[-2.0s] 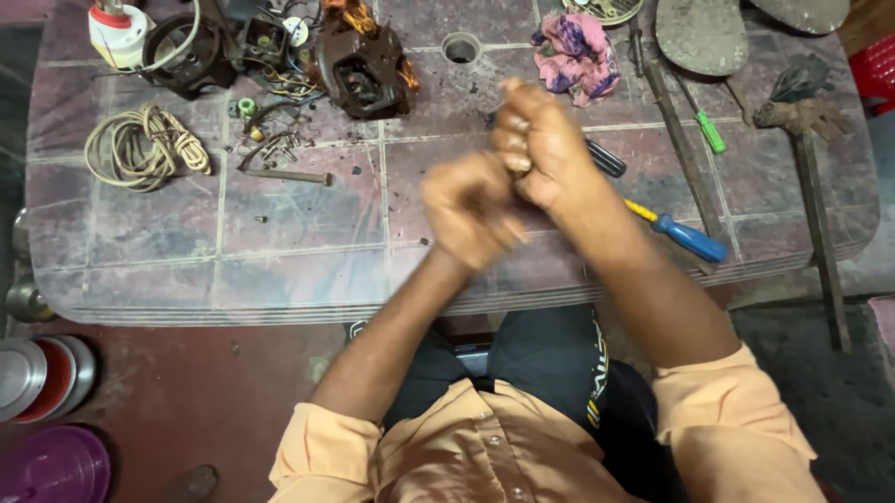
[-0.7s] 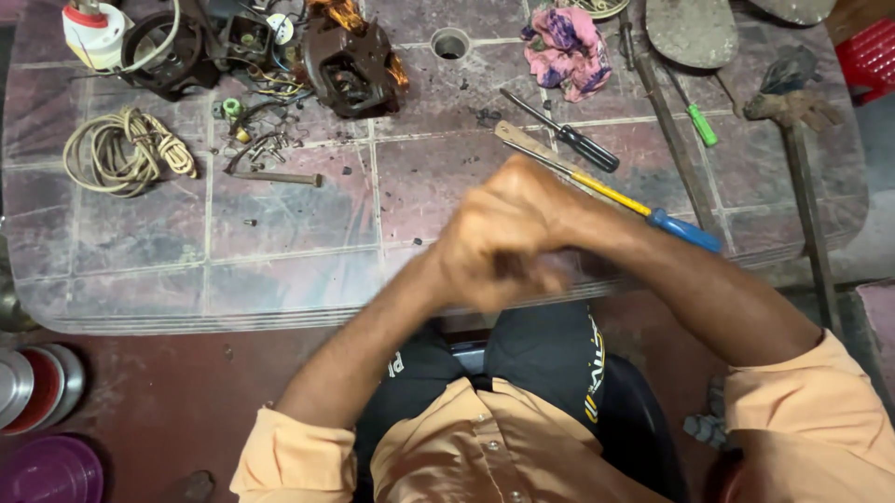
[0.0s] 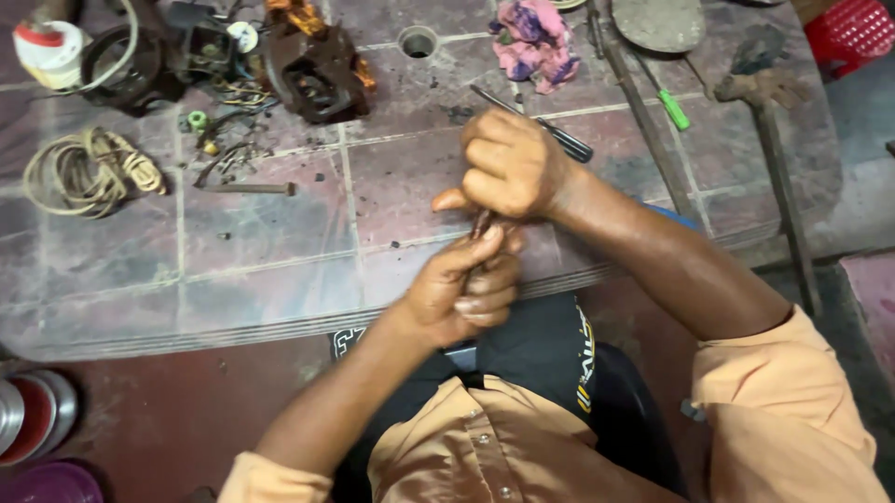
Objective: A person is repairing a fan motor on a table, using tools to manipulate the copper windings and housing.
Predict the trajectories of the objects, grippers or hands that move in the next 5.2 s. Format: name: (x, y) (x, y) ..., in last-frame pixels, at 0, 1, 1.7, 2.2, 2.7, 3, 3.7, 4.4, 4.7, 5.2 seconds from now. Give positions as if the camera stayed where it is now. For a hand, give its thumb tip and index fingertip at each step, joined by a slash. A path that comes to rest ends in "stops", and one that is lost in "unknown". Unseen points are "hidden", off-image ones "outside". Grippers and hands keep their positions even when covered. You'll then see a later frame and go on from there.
twisted dark copper wire bundle: (480, 226) (444, 185) (458, 155) (453, 131) (484, 202) (470, 174) (453, 124) (454, 127) (470, 216) (452, 132)
left hand: (484, 233)/(510, 247) (435, 206)/(443, 210) (421, 169)/(432, 132) (441, 151)/(436, 115) (447, 209)/(491, 238) (443, 190)/(427, 184) (443, 125)/(427, 118) (437, 147)/(436, 165) (449, 211)/(442, 255) (460, 156)/(443, 128)
right hand: (438, 205)/(495, 182) (457, 172)/(467, 162) (461, 181)/(481, 189) (494, 141)/(481, 116) (497, 192)/(479, 131) (488, 176)/(513, 173) (472, 101)/(450, 142) (463, 140)/(429, 123) (481, 234)/(476, 175) (474, 112)/(446, 145)

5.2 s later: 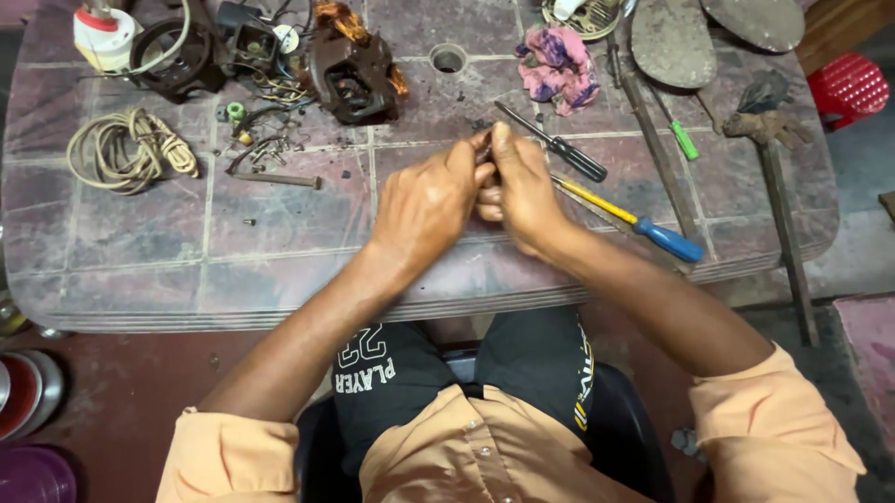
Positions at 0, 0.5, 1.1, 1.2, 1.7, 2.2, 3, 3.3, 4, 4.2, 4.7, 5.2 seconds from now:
twisted dark copper wire bundle: (482, 145) (494, 115) (483, 115) (480, 110) (478, 116) (471, 131) (470, 115) (464, 107) (456, 117) (457, 124) (464, 142) (456, 168)
left hand: (490, 168)/(475, 141) (490, 139)/(480, 91) (483, 133)/(474, 88) (472, 128)/(475, 99) (469, 138)/(480, 126) (463, 143)/(459, 155) (411, 92)/(452, 124) (420, 89)/(451, 113) (451, 117)/(446, 109) (450, 113)/(442, 113) (450, 116)/(452, 136) (451, 130)/(421, 155)
right hand: (504, 128)/(474, 157) (488, 112)/(468, 103) (492, 108)/(482, 86) (490, 107)/(484, 77) (497, 101)/(481, 69) (480, 120)/(475, 111) (493, 120)/(486, 99) (490, 116)/(498, 97) (452, 141)/(480, 83) (453, 140)/(472, 92) (483, 139)/(462, 160) (455, 158)/(475, 194)

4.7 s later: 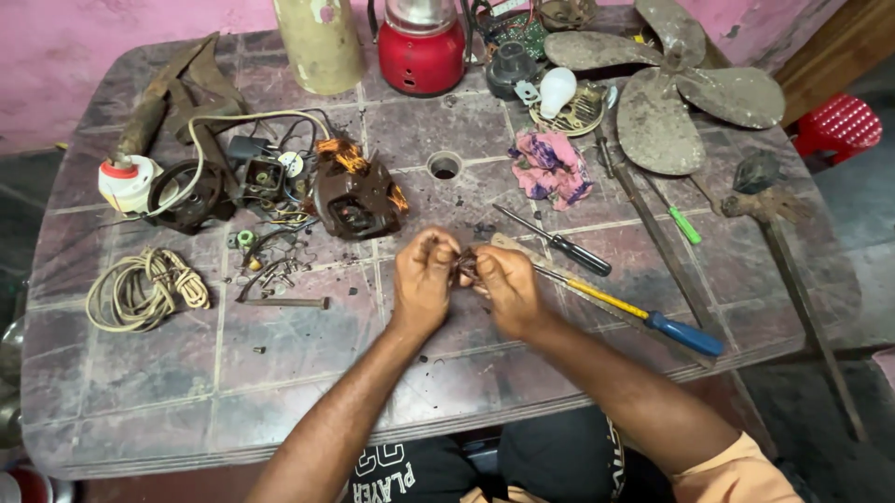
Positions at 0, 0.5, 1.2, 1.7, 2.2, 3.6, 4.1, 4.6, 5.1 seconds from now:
twisted dark copper wire bundle: (464, 264) (459, 288) (457, 268) (454, 282) (457, 263) (500, 246) (467, 238) (513, 223) hidden
left hand: (448, 246)/(453, 256) (450, 259)/(424, 281) (439, 238)/(435, 266) (433, 246)/(423, 279) (437, 241)/(435, 278) (425, 222)/(437, 251) (443, 271)/(449, 210) (392, 263)/(366, 186) (417, 253)/(406, 192)
right hand: (483, 262)/(465, 277) (458, 273)/(481, 308) (466, 260)/(482, 266) (455, 265)/(464, 303) (465, 261)/(462, 239) (511, 213)/(489, 218) (474, 260)/(473, 199) (496, 225)/(506, 209) (525, 208)/(520, 249)

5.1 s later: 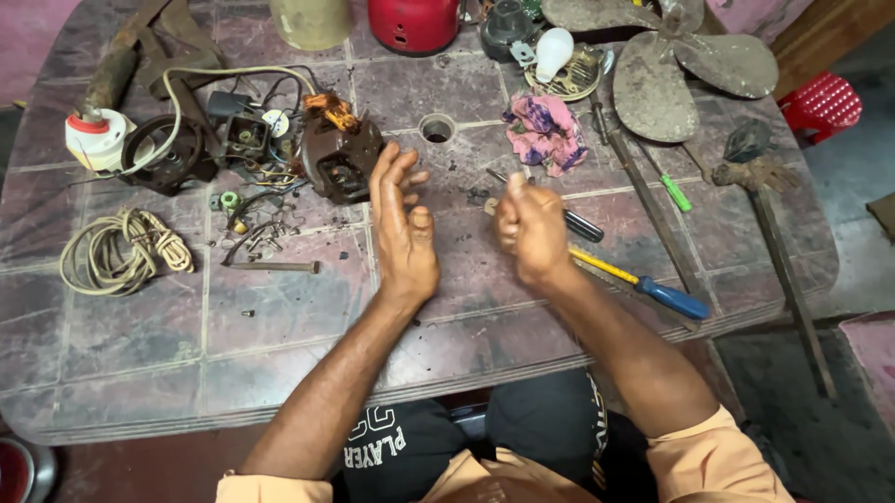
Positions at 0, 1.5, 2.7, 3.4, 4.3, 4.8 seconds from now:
twisted dark copper wire bundle: hidden (463, 211) (485, 144) (511, 88) stops
motor housing with copper windings: (341, 154) (341, 154) (341, 154) (359, 160) (442, 203) (453, 224)
left hand: (422, 214)/(408, 151) (399, 195)/(398, 161) (316, 153)/(338, 156) (345, 157)/(310, 146) (435, 246)/(448, 187) (451, 294)/(417, 155)
right hand: (529, 175)/(521, 217) (470, 183)/(452, 168) (500, 158)/(482, 138) (445, 179)/(439, 163) (500, 224)/(508, 185) (504, 234)/(511, 207)

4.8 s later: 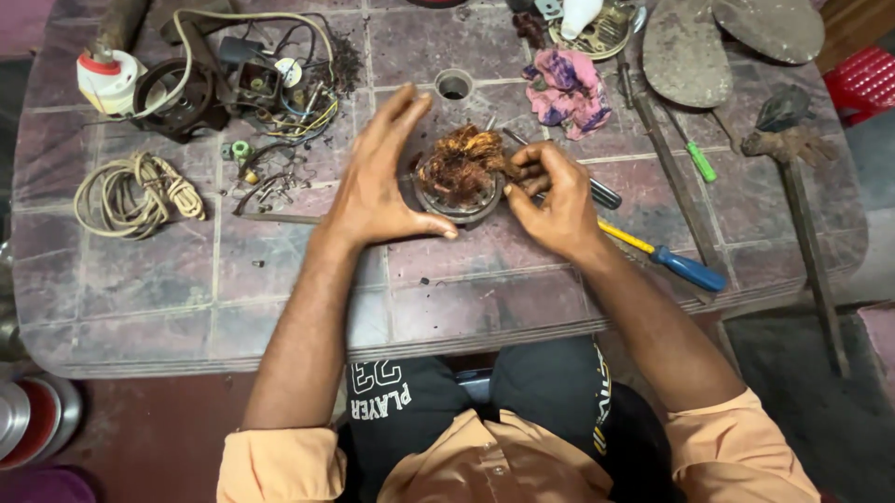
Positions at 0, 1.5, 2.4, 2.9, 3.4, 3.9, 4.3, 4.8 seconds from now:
motor housing with copper windings: (460, 175) (462, 178) (459, 177) (465, 176) (455, 175) (434, 177) (426, 175) (432, 165)
left hand: (455, 245)/(425, 97) (482, 226)/(463, 139) (481, 225)/(453, 118) (483, 223)/(463, 129) (477, 218)/(460, 133) (427, 149)/(419, 137) (414, 133)/(405, 135) (414, 129)/(418, 103)
right hand: (513, 188)/(520, 160) (489, 183)/(494, 175) (484, 179)/(489, 151) (503, 167)/(504, 157) (491, 168)/(498, 139) (436, 117)/(448, 110) (425, 113)/(440, 106) (453, 193)/(470, 145)

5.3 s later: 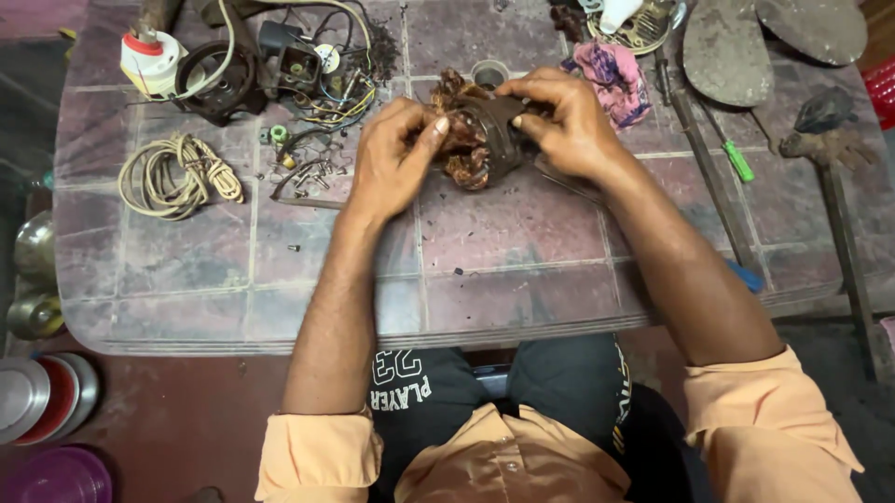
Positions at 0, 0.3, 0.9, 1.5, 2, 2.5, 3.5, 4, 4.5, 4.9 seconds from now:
motor housing with copper windings: (480, 133) (477, 142) (479, 156) (478, 145) (493, 142) (489, 143) (504, 147) (514, 150) (517, 152) (518, 162)
yellow screwdriver with blue handle: (741, 274) (741, 274) (741, 274) (683, 253) (687, 229) (736, 225) (698, 202) (646, 198) (663, 209) (659, 179)
left hand: (442, 126)/(434, 131) (448, 134)/(443, 170) (483, 215)/(471, 117) (488, 195)/(463, 103) (462, 142)/(475, 97) (493, 176)/(474, 102) (513, 175)/(488, 104) (529, 194)/(501, 106) (523, 185)/(496, 91) (513, 200)/(519, 103)
right hand: (520, 124)/(504, 92) (515, 111)/(481, 99) (599, 178)/(597, 158) (667, 262)/(667, 238) (686, 232)/(690, 221) (745, 240)/(738, 206) (750, 230)/(718, 194) (728, 258)/(692, 202) (730, 249)/(693, 204) (762, 221)/(685, 160)

